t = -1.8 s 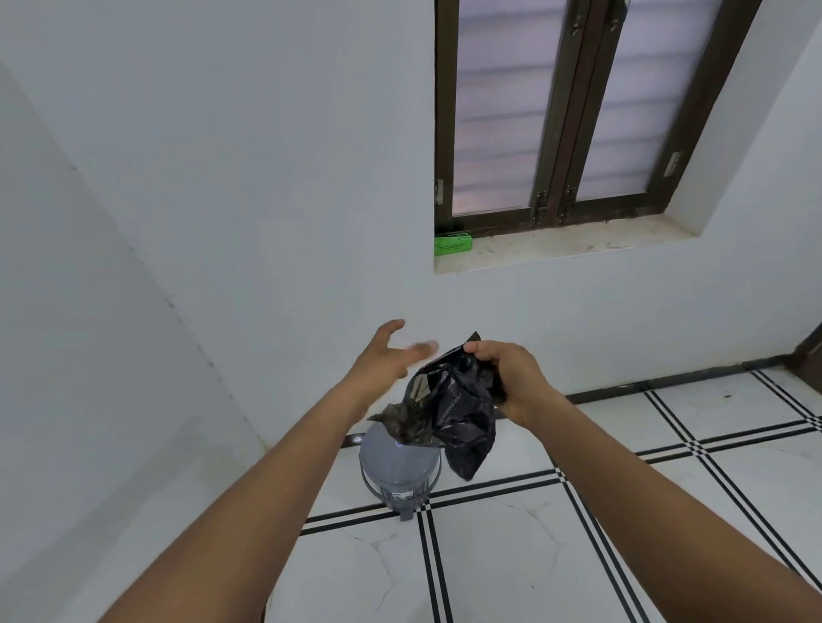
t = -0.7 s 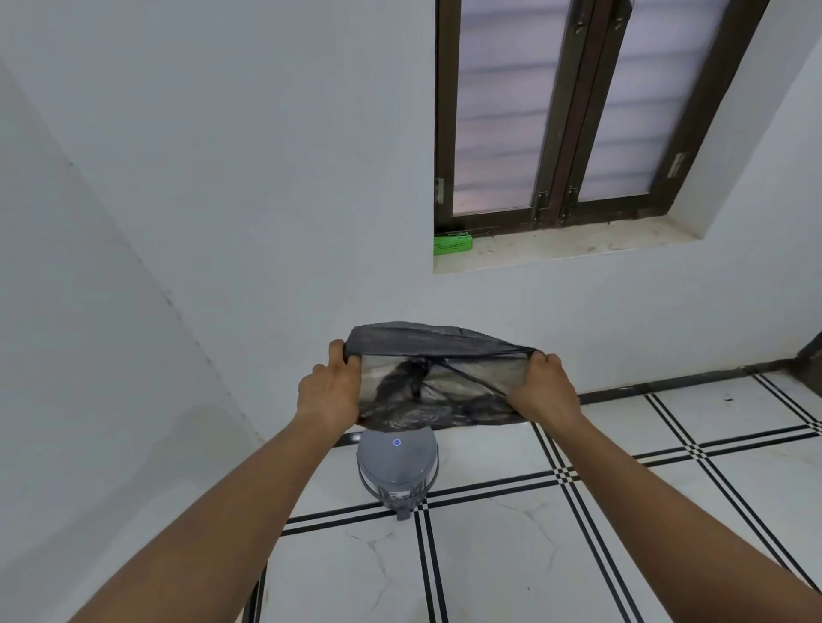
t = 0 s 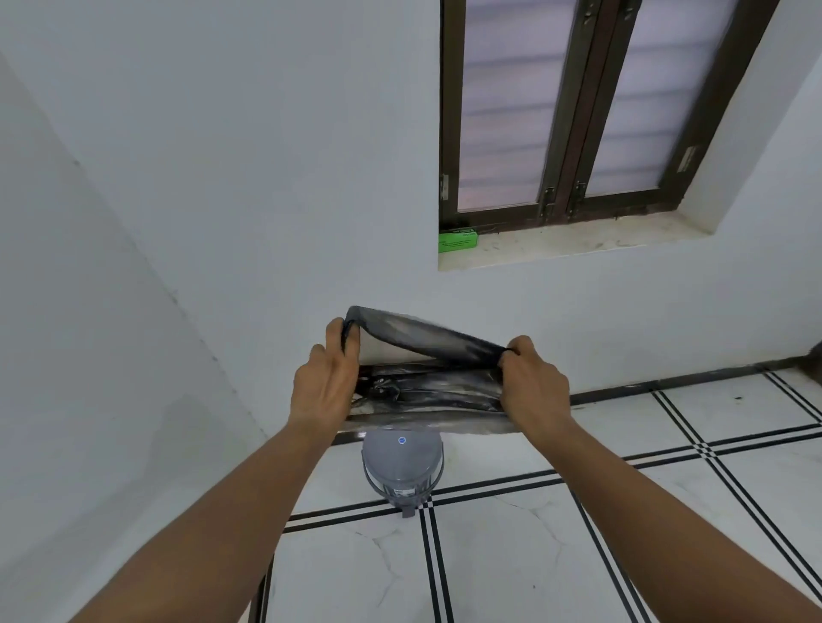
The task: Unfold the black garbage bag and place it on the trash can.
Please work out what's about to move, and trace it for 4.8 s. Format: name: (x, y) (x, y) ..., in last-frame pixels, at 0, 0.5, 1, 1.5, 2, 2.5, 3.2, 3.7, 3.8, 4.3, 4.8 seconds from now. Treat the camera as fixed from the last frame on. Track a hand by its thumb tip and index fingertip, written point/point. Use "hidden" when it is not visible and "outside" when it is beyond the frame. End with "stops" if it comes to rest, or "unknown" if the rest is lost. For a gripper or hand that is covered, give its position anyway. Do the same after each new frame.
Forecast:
black garbage bag: (426, 375) (400, 301) (388, 328) (378, 310) (388, 330) (385, 324) (406, 494) (400, 388) (392, 388) (358, 388) (356, 383)
left hand: (319, 390)/(338, 329) (365, 349)/(342, 295) (315, 370)/(307, 316) (313, 365)/(312, 314) (312, 361)/(315, 314) (313, 358)/(315, 310) (318, 461)/(314, 455) (322, 408)/(315, 348) (307, 413)/(306, 351) (288, 403)/(284, 348) (294, 392)/(292, 343)
right hand: (519, 385)/(511, 374) (459, 343)/(461, 301) (466, 358)/(470, 309) (459, 378)/(447, 330) (459, 373)/(447, 332) (458, 364)/(448, 334) (481, 434)/(479, 426) (468, 361)/(461, 347) (461, 361)/(457, 339) (420, 360)/(419, 354) (403, 359)/(402, 353)

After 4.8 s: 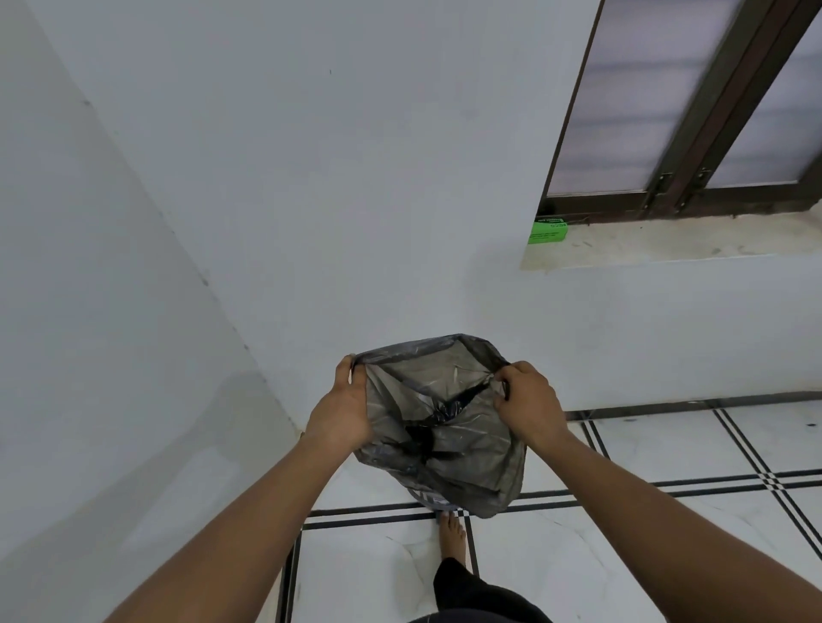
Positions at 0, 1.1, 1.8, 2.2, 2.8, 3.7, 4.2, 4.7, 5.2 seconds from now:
black garbage bag: (439, 421) (427, 447) (443, 445) (443, 443) (442, 444) stops
left hand: (362, 429)/(359, 361) (383, 462)/(382, 431) (413, 435)/(416, 424) (403, 427)/(411, 425) (404, 465)/(405, 452) (418, 493)/(411, 472) (401, 472)/(403, 471) (400, 469)/(400, 461) (397, 460)/(405, 461)
right hand: (500, 395)/(496, 384) (452, 445)/(455, 436) (468, 431)/(464, 413) (467, 416)/(460, 419) (488, 449)/(484, 449) (474, 487)/(478, 472) (488, 458)/(487, 456) (486, 454)/(489, 453) (485, 448)/(481, 457)

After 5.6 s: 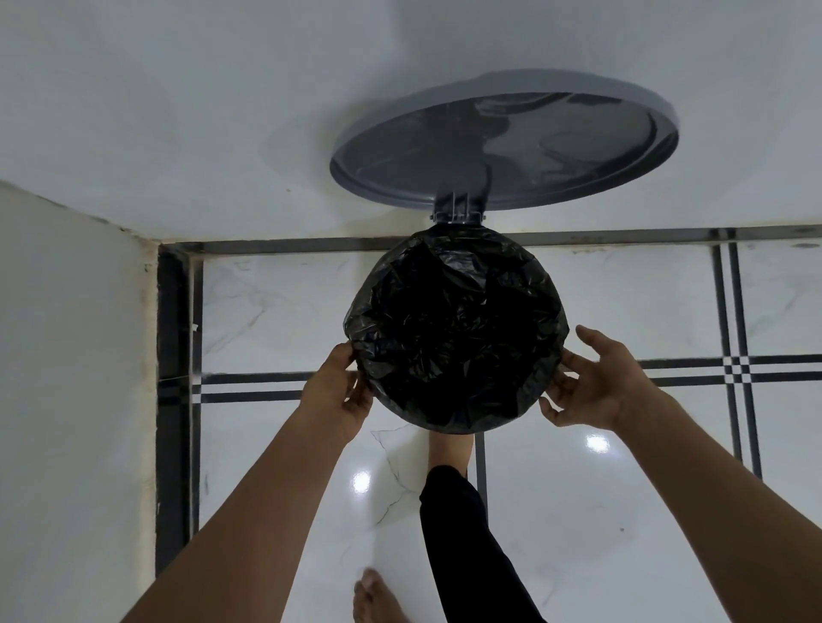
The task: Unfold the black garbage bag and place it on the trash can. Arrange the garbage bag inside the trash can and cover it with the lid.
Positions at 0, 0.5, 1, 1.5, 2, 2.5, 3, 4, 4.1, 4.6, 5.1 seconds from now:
black garbage bag: (457, 329) (457, 330) (457, 325) (464, 325) (464, 324) (463, 325) (465, 325) (472, 345) (472, 345) (472, 345) hidden
grey trash can lid: (503, 141) (503, 141) (503, 141) (503, 141) (503, 141) (503, 141) (503, 141) (503, 141) (503, 141) (483, 240) (462, 325)
left hand: (368, 346)/(367, 353) (342, 337)/(369, 348) (347, 339)/(373, 344) (353, 340)/(371, 344) (349, 341)/(366, 346) (348, 344)/(367, 346) (344, 349)/(367, 346) (387, 265)/(364, 217) (455, 190)/(421, 96) (466, 317)/(456, 236) (442, 445)/(432, 387)
right hand: (567, 334)/(546, 352) (568, 328)/(538, 352) (430, 338)/(427, 337) (440, 339)/(443, 334) (429, 341)/(437, 340) (434, 338)/(438, 339) (442, 341)/(443, 341) (552, 173)/(540, 155) (607, 62)/(609, 8) (539, 314)/(541, 236) (512, 442)/(521, 386)

